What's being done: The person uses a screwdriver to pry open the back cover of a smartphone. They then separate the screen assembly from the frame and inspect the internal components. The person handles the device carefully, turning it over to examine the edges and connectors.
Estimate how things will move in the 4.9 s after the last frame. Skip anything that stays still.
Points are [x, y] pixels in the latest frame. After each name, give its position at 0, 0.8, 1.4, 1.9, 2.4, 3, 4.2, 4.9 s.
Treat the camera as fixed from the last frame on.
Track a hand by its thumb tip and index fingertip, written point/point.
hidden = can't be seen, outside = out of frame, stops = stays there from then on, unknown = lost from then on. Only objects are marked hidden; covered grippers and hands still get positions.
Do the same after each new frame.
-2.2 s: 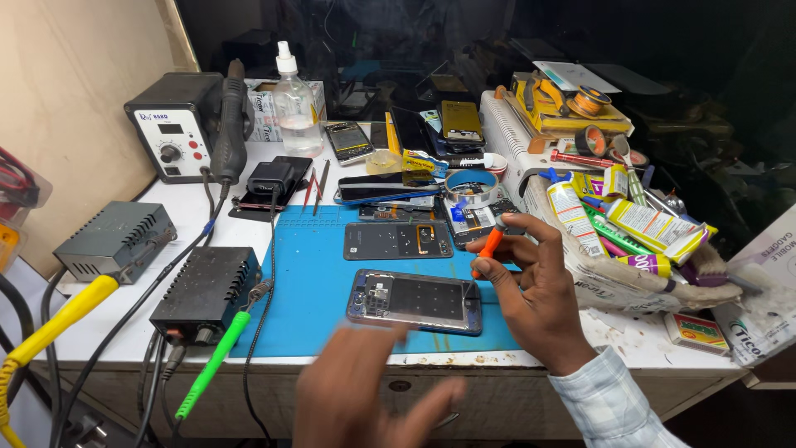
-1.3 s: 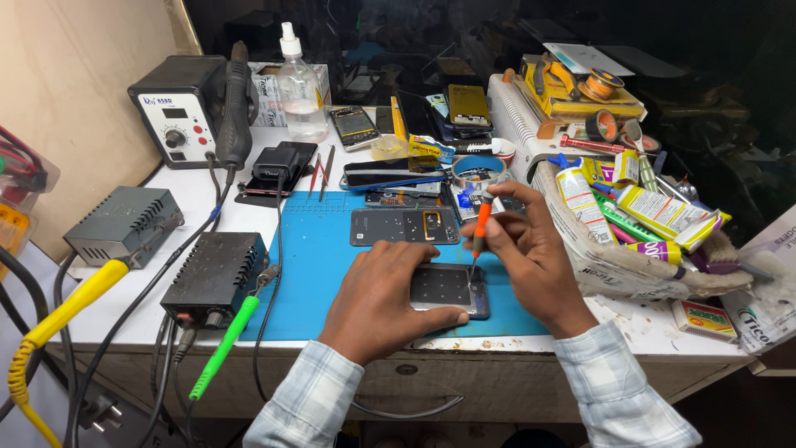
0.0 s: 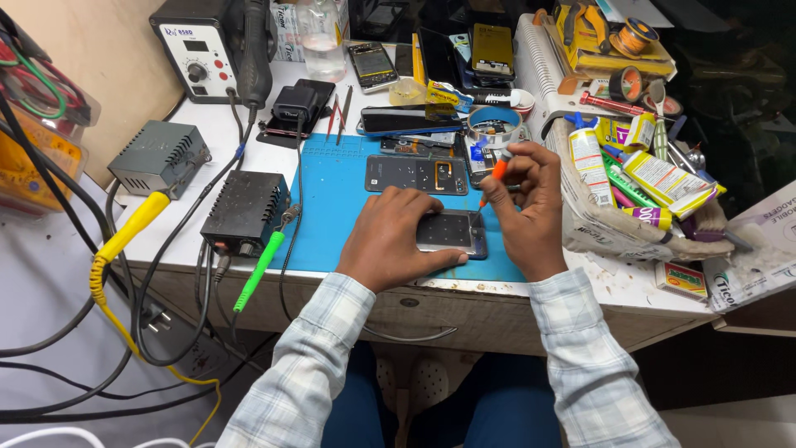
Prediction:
blue smartphone with back cover removed: [434, 233] [442, 231] [437, 207] stops
orange precision screwdriver: [495, 178] [494, 175] [508, 178] [496, 195] [497, 198] stops
left hand: [462, 264]/[436, 212] [456, 239]/[438, 208] [469, 224]/[471, 212] [400, 158]/[396, 156] [408, 162]/[401, 169] stops
right hand: [485, 182]/[511, 149] [491, 178]/[510, 143] [501, 177]/[535, 146] [490, 200]/[511, 166] [488, 200]/[512, 167] [498, 213]/[513, 182] [483, 215]/[509, 177] [506, 204]/[513, 176]

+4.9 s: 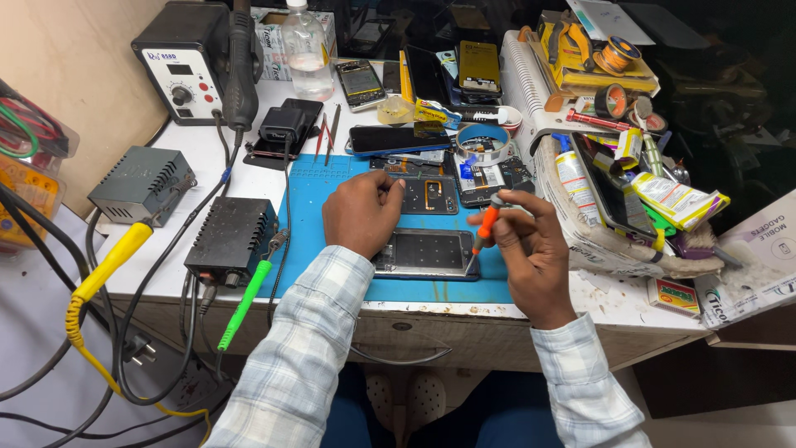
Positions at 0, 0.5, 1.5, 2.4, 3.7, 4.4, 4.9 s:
blue smartphone with back cover removed: [419, 254] [419, 254] [419, 254] [419, 254] [419, 254] [393, 224] [406, 222]
orange precision screwdriver: [486, 225] [493, 223] [512, 213] [530, 206] [510, 207] hidden hidden
left hand: [401, 183]/[393, 194] [402, 184]/[393, 195] [448, 222]/[447, 220] [462, 269]/[461, 270] [391, 171]/[386, 174] [375, 168]/[373, 162] [362, 139]/[358, 150]
right hand: [496, 227]/[503, 199] [495, 227]/[510, 195] [507, 219]/[541, 184] [525, 209]/[562, 180] [504, 214]/[523, 178] [415, 298]/[417, 228] [428, 261]/[438, 231]

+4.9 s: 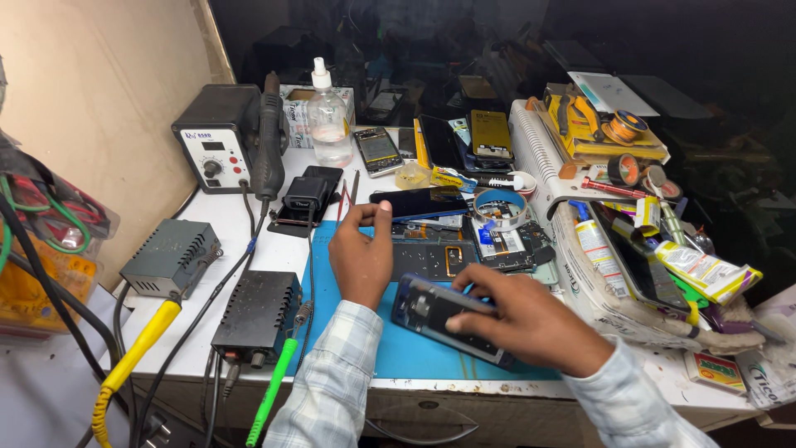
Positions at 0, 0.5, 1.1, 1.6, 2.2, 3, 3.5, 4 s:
blue smartphone with back cover removed: [453, 321] [475, 211] [429, 221] [401, 223] [394, 223] [393, 219] [398, 222] [408, 223]
black-screen smartphone with grey edges: [637, 256] [637, 256] [637, 256] [623, 256] [614, 224] [472, 131] [491, 132] [491, 132]
left hand: [386, 206]/[382, 215] [433, 230]/[411, 198] [420, 190]/[444, 196] [388, 193]/[418, 194] [381, 194]/[409, 195] [385, 189]/[410, 191] [388, 193]/[415, 194] [397, 191]/[427, 194]
right hand: [457, 331]/[463, 297] [491, 204]/[486, 179] [454, 233]/[451, 203] [665, 295]/[615, 307] [620, 265]/[574, 283] [487, 121]/[454, 140] [539, 162]/[525, 164] [598, 254]/[616, 250]

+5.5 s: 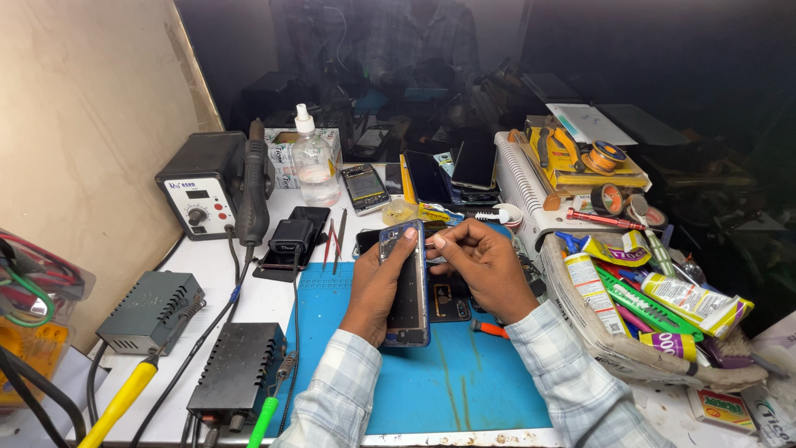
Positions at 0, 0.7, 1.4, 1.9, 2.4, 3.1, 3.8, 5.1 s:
blue smartphone with back cover removed: [405, 284] [407, 287] [404, 278] [405, 281] [407, 283] [413, 276] [417, 227] [399, 225]
left hand: [411, 232]/[420, 250] [416, 236]/[418, 247] [411, 232]/[413, 240] [413, 235]/[415, 246] [414, 235]/[417, 247] [362, 222]/[420, 242] [419, 207]/[420, 208] [403, 210]/[402, 217]
right hand: [440, 243]/[436, 243] [439, 246]/[436, 248] [607, 287]/[618, 281] [591, 314]/[606, 302] [592, 317]/[604, 303] [446, 253]/[434, 243] [449, 245]/[432, 249] [438, 261]/[429, 262]

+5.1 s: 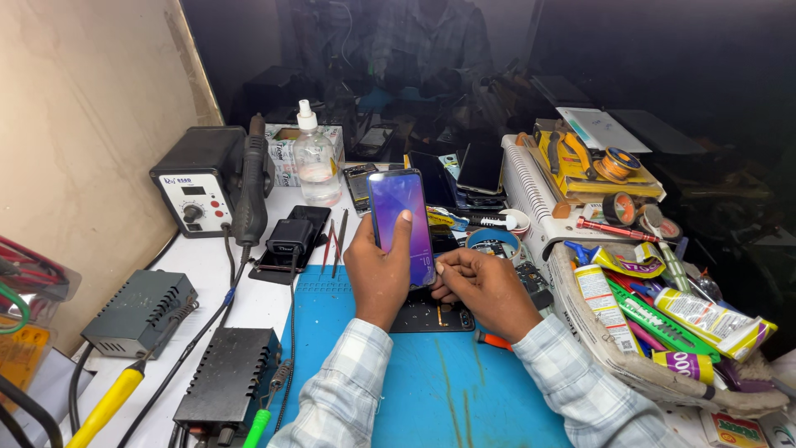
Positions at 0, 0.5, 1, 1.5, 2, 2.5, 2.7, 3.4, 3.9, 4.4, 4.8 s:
blue smartphone with back cover removed: [402, 229] [408, 225] [402, 229] [403, 231] [405, 235] [404, 237] [401, 237] [378, 224] [384, 239] [398, 244] [403, 247]
left hand: [406, 213]/[404, 221] [412, 214]/[405, 226] [403, 209]/[406, 218] [403, 211]/[406, 218] [408, 216]/[412, 222] [409, 216]/[413, 222] [406, 217]/[411, 220] [372, 205]/[384, 213] [402, 211]/[391, 207] [428, 226]/[400, 204] [435, 230]/[402, 205]
right hand: [440, 268]/[431, 268] [444, 263]/[441, 265] [447, 263]/[439, 268] [447, 262]/[442, 266] [449, 269]/[446, 273] [452, 270]/[451, 275] [451, 266]/[447, 272] [422, 310]/[431, 301] [427, 274]/[417, 266] [427, 294]/[419, 284] [430, 295]/[423, 289]

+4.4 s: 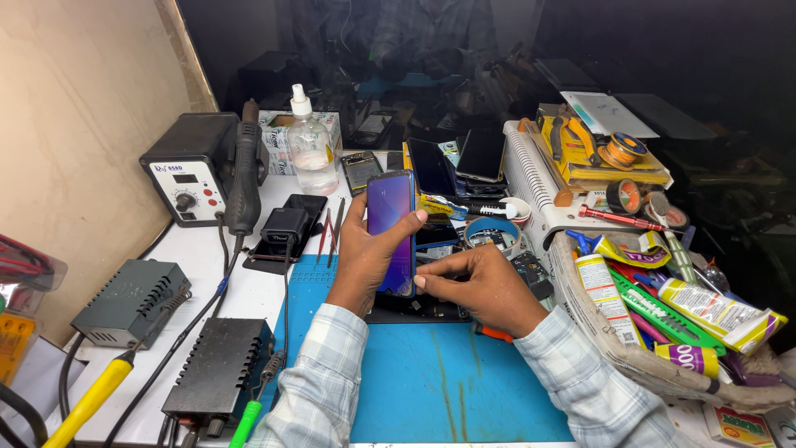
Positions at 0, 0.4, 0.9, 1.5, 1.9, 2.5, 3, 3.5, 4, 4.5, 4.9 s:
blue smartphone with back cover removed: [392, 234] [397, 237] [394, 236] [406, 239] [423, 248] [455, 267] [445, 252] [433, 253] stops
left hand: [421, 216]/[394, 193] [428, 219]/[396, 194] [427, 218]/[397, 195] [431, 210]/[408, 198] [449, 223]/[427, 202] [485, 262]/[466, 218] [477, 242]/[456, 206] [461, 249]/[441, 208] [462, 254]/[433, 205] [462, 263]/[428, 199] [463, 263]/[429, 201]
right hand: [422, 285]/[414, 275] [425, 287]/[418, 280] [427, 280]/[425, 278] [439, 263]/[435, 256] [458, 242]/[455, 240] [505, 195]/[499, 194] [494, 207]/[473, 199] [475, 220]/[451, 214] [472, 223]/[450, 217] [467, 236]/[451, 212] [474, 230]/[455, 219]

